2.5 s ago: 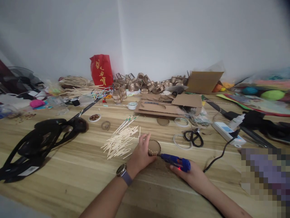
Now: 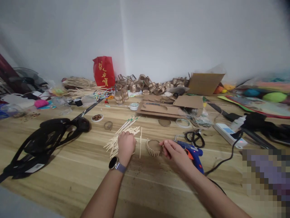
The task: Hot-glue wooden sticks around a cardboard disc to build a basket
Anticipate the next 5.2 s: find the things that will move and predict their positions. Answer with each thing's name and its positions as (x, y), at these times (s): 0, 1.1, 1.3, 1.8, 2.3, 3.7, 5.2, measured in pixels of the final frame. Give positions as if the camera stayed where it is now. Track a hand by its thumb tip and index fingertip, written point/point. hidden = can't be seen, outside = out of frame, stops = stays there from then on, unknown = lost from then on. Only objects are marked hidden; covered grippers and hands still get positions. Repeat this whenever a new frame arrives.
short wooden stick: hidden (160, 145) (164, 145) (161, 152) (160, 153) (161, 152) hidden
left hand: (132, 138)/(132, 139) (158, 146)/(159, 149) (162, 153)/(154, 136) (158, 159)/(153, 132) (158, 158)/(154, 133) (158, 157)/(155, 133) outside/(244, 213)
right hand: (163, 140)/(160, 146) (160, 147)/(160, 147) (165, 145)/(165, 148) (165, 153)/(162, 156) (164, 154)/(161, 155) (165, 154)/(161, 154) (189, 161)/(199, 169)

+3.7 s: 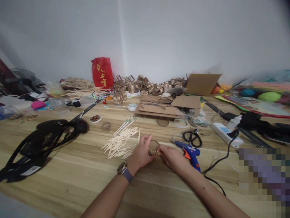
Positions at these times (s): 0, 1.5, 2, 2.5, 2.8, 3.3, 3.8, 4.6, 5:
blue hot glue gun: (190, 151) (192, 154) (189, 154) (190, 147) (188, 149) (188, 151) (186, 153) (181, 156) (180, 156)
left hand: (155, 158)/(153, 134) outside/(240, 211) unknown
right hand: (163, 154)/(159, 154) (187, 160)/(196, 168) (187, 159)/(192, 164) (185, 155)/(187, 153) (180, 152)/(180, 157) (178, 157)/(182, 164) (178, 158)/(181, 164) (173, 162)/(170, 158) (173, 161)/(169, 158)

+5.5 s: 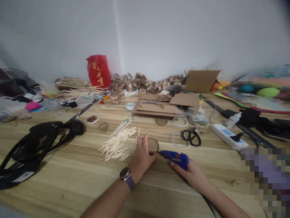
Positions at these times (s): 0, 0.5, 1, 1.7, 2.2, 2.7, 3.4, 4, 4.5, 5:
blue hot glue gun: (178, 158) (177, 158) (177, 159) (193, 150) (189, 149) stops
cardboard disc basket with upright sticks: (153, 146) (153, 146) (153, 146) (153, 148) (150, 147) (150, 147) (153, 147) (155, 152) stops
short wooden stick: hidden hidden hidden hidden hidden (141, 141) (164, 149) (160, 158) stops
left hand: (152, 153)/(148, 134) (152, 153)/(148, 134) (152, 153)/(148, 134) (155, 153)/(148, 134) (128, 145)/(129, 149) (135, 139)/(137, 141) (154, 154)/(149, 133) (158, 161)/(155, 137) stops
right hand: (171, 162)/(167, 159) (170, 161)/(166, 158) (170, 161)/(167, 158) (188, 148)/(187, 155) (187, 153)/(196, 165) unknown

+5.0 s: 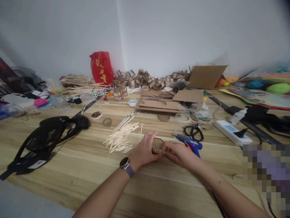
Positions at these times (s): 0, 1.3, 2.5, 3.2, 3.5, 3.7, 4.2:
blue hot glue gun: (192, 145) (192, 146) (182, 153) (180, 154) stops
left hand: (160, 155)/(158, 132) (158, 153)/(155, 130) (155, 151)/(152, 128) stops
right hand: (165, 152)/(165, 155) (188, 148)/(201, 161) (175, 157)/(172, 154) (173, 158)/(168, 152) stops

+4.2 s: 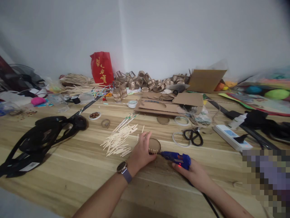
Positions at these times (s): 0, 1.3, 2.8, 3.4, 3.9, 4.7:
blue hot glue gun: (179, 159) hidden (196, 151) stops
short wooden stick: hidden (143, 138) (157, 143) (159, 151) stops
left hand: (154, 154)/(151, 132) (138, 140)/(138, 142) (150, 144)/(150, 147) (157, 157)/(152, 132) (156, 156)/(153, 132) (156, 155)/(153, 133)

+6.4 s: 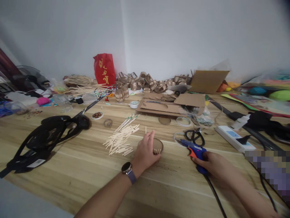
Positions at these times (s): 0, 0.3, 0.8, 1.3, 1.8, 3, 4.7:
blue hot glue gun: (196, 150) (192, 144) (189, 150) (185, 158) (183, 159) (181, 160) (197, 154)
left hand: (158, 155)/(154, 131) (158, 157)/(155, 132) (157, 156)/(150, 130) (157, 156)/(151, 130) (157, 156)/(151, 130) (157, 156)/(151, 130) (125, 140)/(127, 142)
right hand: (191, 155)/(203, 165) (189, 154)/(193, 155) (183, 156)/(182, 162) (177, 162)/(175, 160) (176, 163)/(173, 163) (175, 163)/(172, 162) (200, 148)/(203, 149)

